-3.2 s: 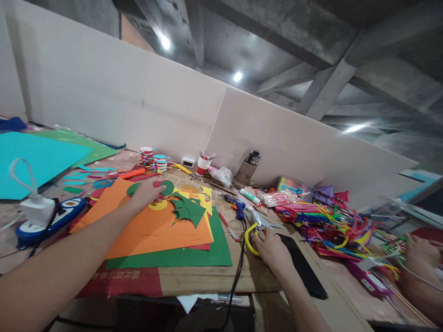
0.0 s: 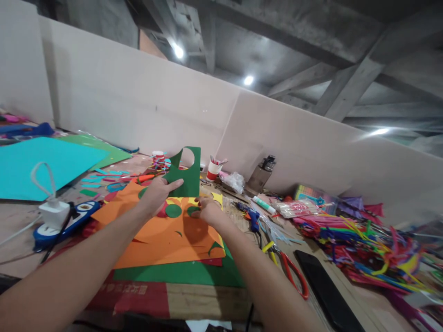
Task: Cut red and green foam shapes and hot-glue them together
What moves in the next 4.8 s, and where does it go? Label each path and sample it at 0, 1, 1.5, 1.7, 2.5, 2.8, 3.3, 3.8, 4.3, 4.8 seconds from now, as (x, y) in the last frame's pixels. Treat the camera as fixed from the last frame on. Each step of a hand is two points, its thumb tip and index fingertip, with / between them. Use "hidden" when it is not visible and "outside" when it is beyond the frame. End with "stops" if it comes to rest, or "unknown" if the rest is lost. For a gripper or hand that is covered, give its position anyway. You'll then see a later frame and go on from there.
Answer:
dark green foam piece with cutouts: (185, 175) (168, 173) (165, 170) (166, 171) (168, 175) (170, 176) (171, 177) (176, 182) (175, 180) (170, 181)
yellow foam scrap: (208, 200) (194, 196) (195, 192) (186, 192) (205, 203) (214, 209) (218, 198) (234, 184) (214, 265) hidden
left hand: (186, 180)/(188, 176) (173, 174)/(168, 170) (169, 171)/(164, 167) (170, 172)/(166, 169) (173, 177)/(169, 175) (176, 178)/(170, 175) (177, 179)/(173, 176) (182, 183)/(177, 181) (180, 182)/(176, 179) (176, 182)/(171, 179)
right hand: (194, 216)/(195, 205) (195, 202)/(196, 196) (194, 194)/(196, 191) (177, 196)/(179, 193) unknown

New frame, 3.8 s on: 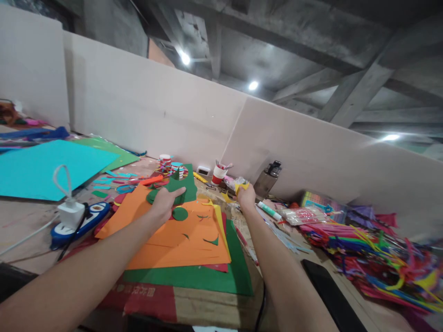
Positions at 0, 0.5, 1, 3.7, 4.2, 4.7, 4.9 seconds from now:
dark green foam piece with cutouts: (183, 186) (182, 184) (177, 185) (180, 188) (182, 194) (193, 192) (206, 200)
yellow foam scrap: (240, 189) (222, 264) hidden hidden hidden hidden hidden
left hand: (189, 187)/(184, 185) (187, 186)/(183, 183) (183, 186)/(178, 183) (186, 191)/(180, 188) (187, 198)/(181, 193) (199, 196)/(197, 189) (208, 201)/(206, 198)
right hand: (229, 187)/(232, 185) (214, 235)/(209, 222) (217, 249)/(211, 239) (191, 219)/(195, 202) (176, 275)/(177, 245) (211, 202)/(215, 198) (211, 209)/(213, 212)

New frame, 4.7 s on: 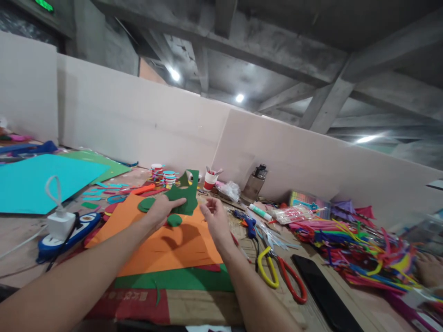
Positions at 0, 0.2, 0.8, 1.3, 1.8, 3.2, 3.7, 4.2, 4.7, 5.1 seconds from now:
dark green foam piece with cutouts: (184, 196) (196, 202) (201, 205) (211, 203) (215, 202) (205, 210) (181, 184) (169, 179) (162, 176) (163, 176)
green foam circle: hidden hidden hidden hidden hidden hidden (217, 202) (200, 221) (199, 224) (198, 227)
left hand: (189, 198)/(188, 193) (198, 202)/(197, 200) (195, 206)/(188, 210) (178, 185)/(185, 195) (176, 196)/(173, 196) (197, 207)/(196, 212) (180, 187)/(179, 186) (166, 179)/(163, 178) (159, 177)/(157, 176) (161, 177)/(159, 177)
right hand: (201, 203)/(205, 200) (202, 210)/(203, 214) (214, 206)/(217, 206) (219, 202)/(224, 205) (224, 200)/(229, 203) (214, 205)/(219, 209) (219, 202)/(221, 204) (205, 223)/(203, 220) unknown

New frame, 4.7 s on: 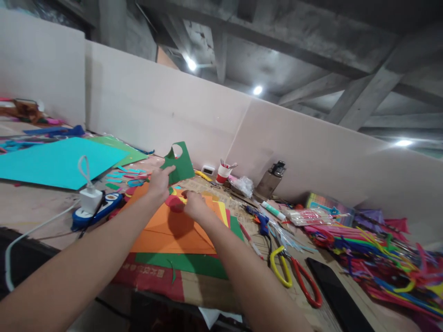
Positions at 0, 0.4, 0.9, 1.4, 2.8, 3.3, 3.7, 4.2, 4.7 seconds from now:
dark green foam piece with cutouts: (179, 165) (181, 165) (196, 178) (206, 193) (210, 191) (210, 191) (212, 191) (216, 192) (211, 191)
red foam circle: (174, 201) (179, 201) (218, 190) (222, 191) (217, 196) (216, 196) (214, 198) (218, 198) (209, 194)
left hand: (177, 166)/(175, 164) (178, 166)/(177, 166) (195, 177)/(196, 176) (203, 185)/(204, 189) (212, 196)/(210, 196) (212, 197)/(212, 196) (214, 201)/(208, 198) (211, 192)/(210, 194) (209, 192)/(204, 190)

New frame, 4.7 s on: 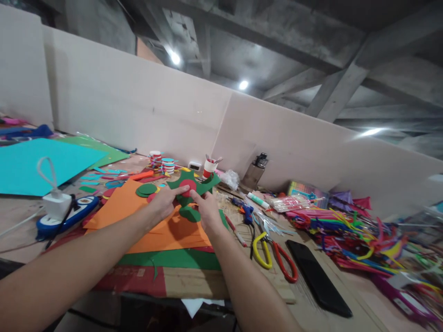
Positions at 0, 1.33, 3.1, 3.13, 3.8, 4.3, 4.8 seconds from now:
red and yellow handled scissors: (269, 243) (277, 218) (211, 208) stops
dark green foam piece with cutouts: (193, 185) (184, 181) (195, 175) (195, 176) (197, 177) (197, 177) (201, 180)
red foam circle: (188, 188) (179, 181) (192, 179) (192, 179) (194, 181) (194, 182) (197, 185)
left hand: (191, 187)/(186, 186) (182, 181)/(174, 177) (192, 176)/(191, 175) (192, 176)/(191, 175) (196, 179)/(193, 178) (198, 179)/(194, 178) (201, 183)/(196, 180)
right hand: (191, 190)/(192, 192) (259, 224)/(265, 199) (202, 207)/(203, 210) (202, 207)/(203, 210) (203, 206)/(206, 212) stops

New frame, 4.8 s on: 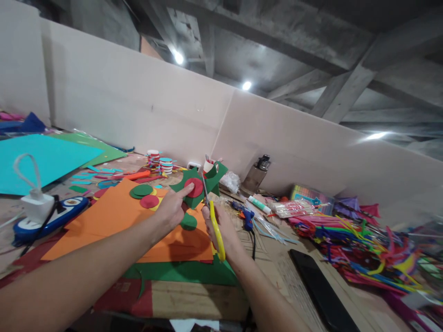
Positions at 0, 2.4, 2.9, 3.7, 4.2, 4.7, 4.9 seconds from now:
dark green foam piece with cutouts: (198, 183) (201, 189) (202, 189) (200, 189) (198, 191) (193, 189) (193, 190)

